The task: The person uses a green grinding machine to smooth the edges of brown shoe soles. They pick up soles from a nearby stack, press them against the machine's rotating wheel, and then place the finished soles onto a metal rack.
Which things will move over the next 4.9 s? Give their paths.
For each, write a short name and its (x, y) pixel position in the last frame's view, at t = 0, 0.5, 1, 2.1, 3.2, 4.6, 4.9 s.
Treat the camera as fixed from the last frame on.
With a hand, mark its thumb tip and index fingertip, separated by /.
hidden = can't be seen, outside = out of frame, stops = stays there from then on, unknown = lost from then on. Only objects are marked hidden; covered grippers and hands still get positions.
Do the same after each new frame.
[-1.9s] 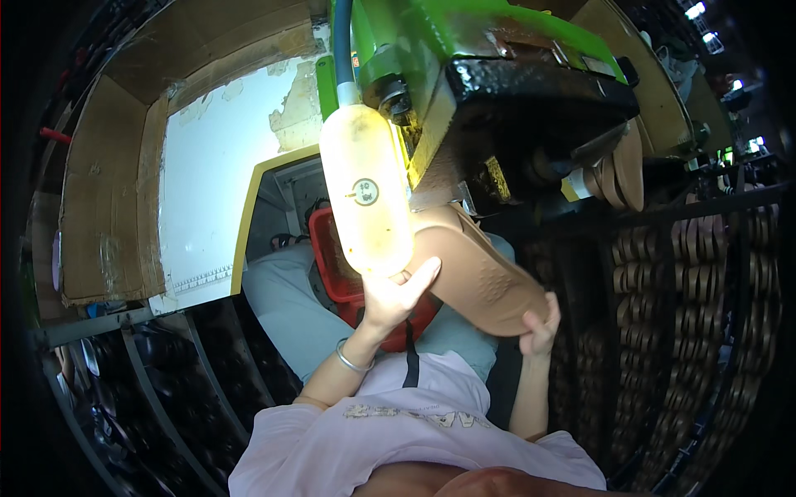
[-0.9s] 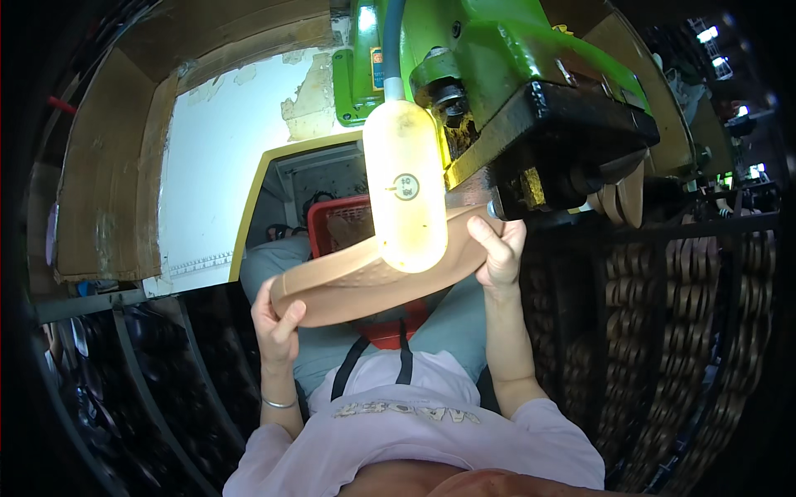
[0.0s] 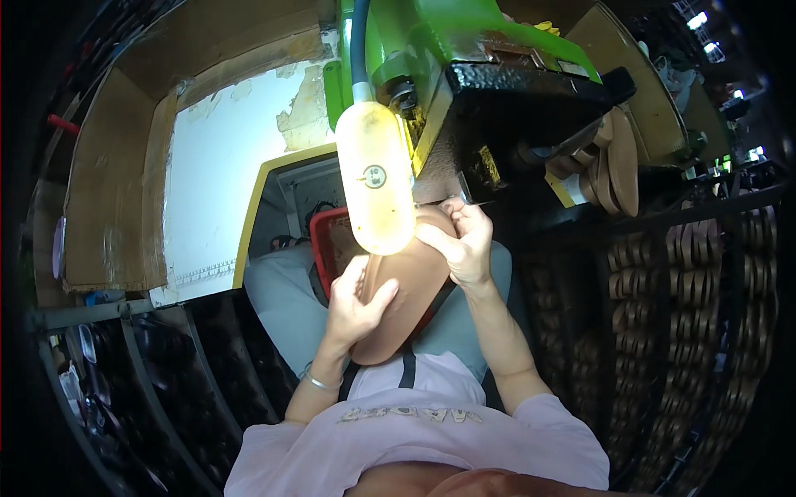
brown shoe sole: (400, 286) (442, 286) (480, 252) (394, 287) hidden hidden hidden
double stack of brown soles: (612, 168) (612, 168) (612, 168) (612, 168) (615, 149) (564, 314) (559, 350)
left hand: (397, 282)/(389, 259) (419, 247)/(412, 228) (416, 257)/(402, 224) (392, 347)/(392, 330) (547, 126)/(540, 130) (506, 262)/(519, 281) (535, 316)/(534, 310)
right hand: (424, 229)/(438, 211) (438, 357)/(436, 334) (555, 269)/(555, 252) (403, 238)/(431, 208) (645, 187)/(621, 172) (553, 356)/(564, 344) (546, 378)/(541, 375)

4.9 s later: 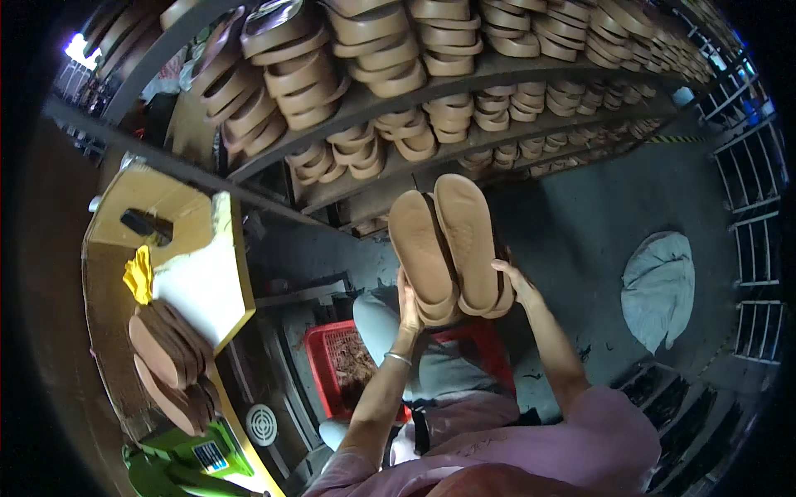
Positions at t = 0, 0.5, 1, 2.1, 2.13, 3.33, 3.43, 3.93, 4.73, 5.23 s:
double stack of brown soles: (450, 251) (431, 193) (415, 196) hidden hidden hidden hidden hidden hidden hidden
double stack of brown soles: (173, 367) (173, 367) (173, 367) (192, 353) (197, 350) (389, 248) (384, 243) (379, 216) hidden hidden
left hand: (403, 285)/(406, 264) (380, 176)/(389, 177) (379, 191)/(390, 194) (200, 386)/(204, 374) (209, 388)/(212, 375) (382, 285)/(360, 264) (374, 279)/(354, 256) (354, 204)/(353, 203) (371, 214)/(348, 210) (438, 337)/(439, 323)
right hand: (490, 263)/(494, 248) (466, 168)/(460, 169) (466, 186)/(465, 186) (195, 326)/(201, 308) (210, 326)/(213, 305) (441, 251)/(437, 241) (432, 242)/(427, 231) (414, 193)/(417, 187) (407, 196)/(409, 200) (576, 344)/(570, 342)

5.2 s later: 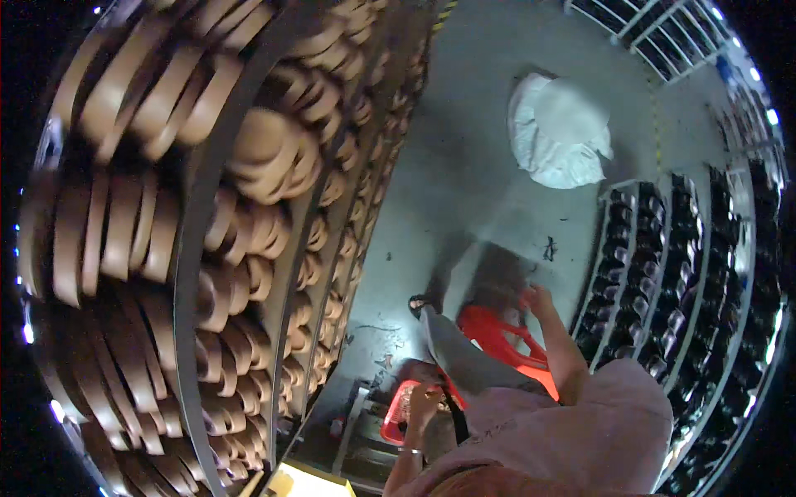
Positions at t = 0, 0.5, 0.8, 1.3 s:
left hand: (438, 389)/(431, 379) (465, 168)/(466, 170) (437, 139)/(439, 146) (387, 129)/(398, 132)
right hand: (533, 284)/(528, 285) (505, 196)/(496, 197) (476, 142)/(471, 145) (428, 98)/(431, 97)

